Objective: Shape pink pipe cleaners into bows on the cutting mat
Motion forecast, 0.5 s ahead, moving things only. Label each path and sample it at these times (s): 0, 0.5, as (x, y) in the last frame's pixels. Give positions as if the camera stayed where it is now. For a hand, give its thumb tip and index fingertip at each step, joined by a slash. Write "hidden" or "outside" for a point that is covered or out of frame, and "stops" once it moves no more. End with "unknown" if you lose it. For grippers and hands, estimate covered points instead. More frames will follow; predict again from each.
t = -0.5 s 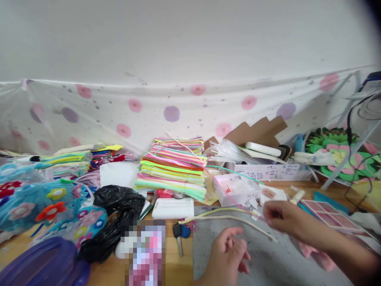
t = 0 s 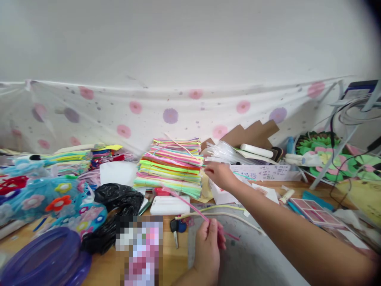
right hand: (209, 172)/(207, 176) (196, 165)/(198, 160)

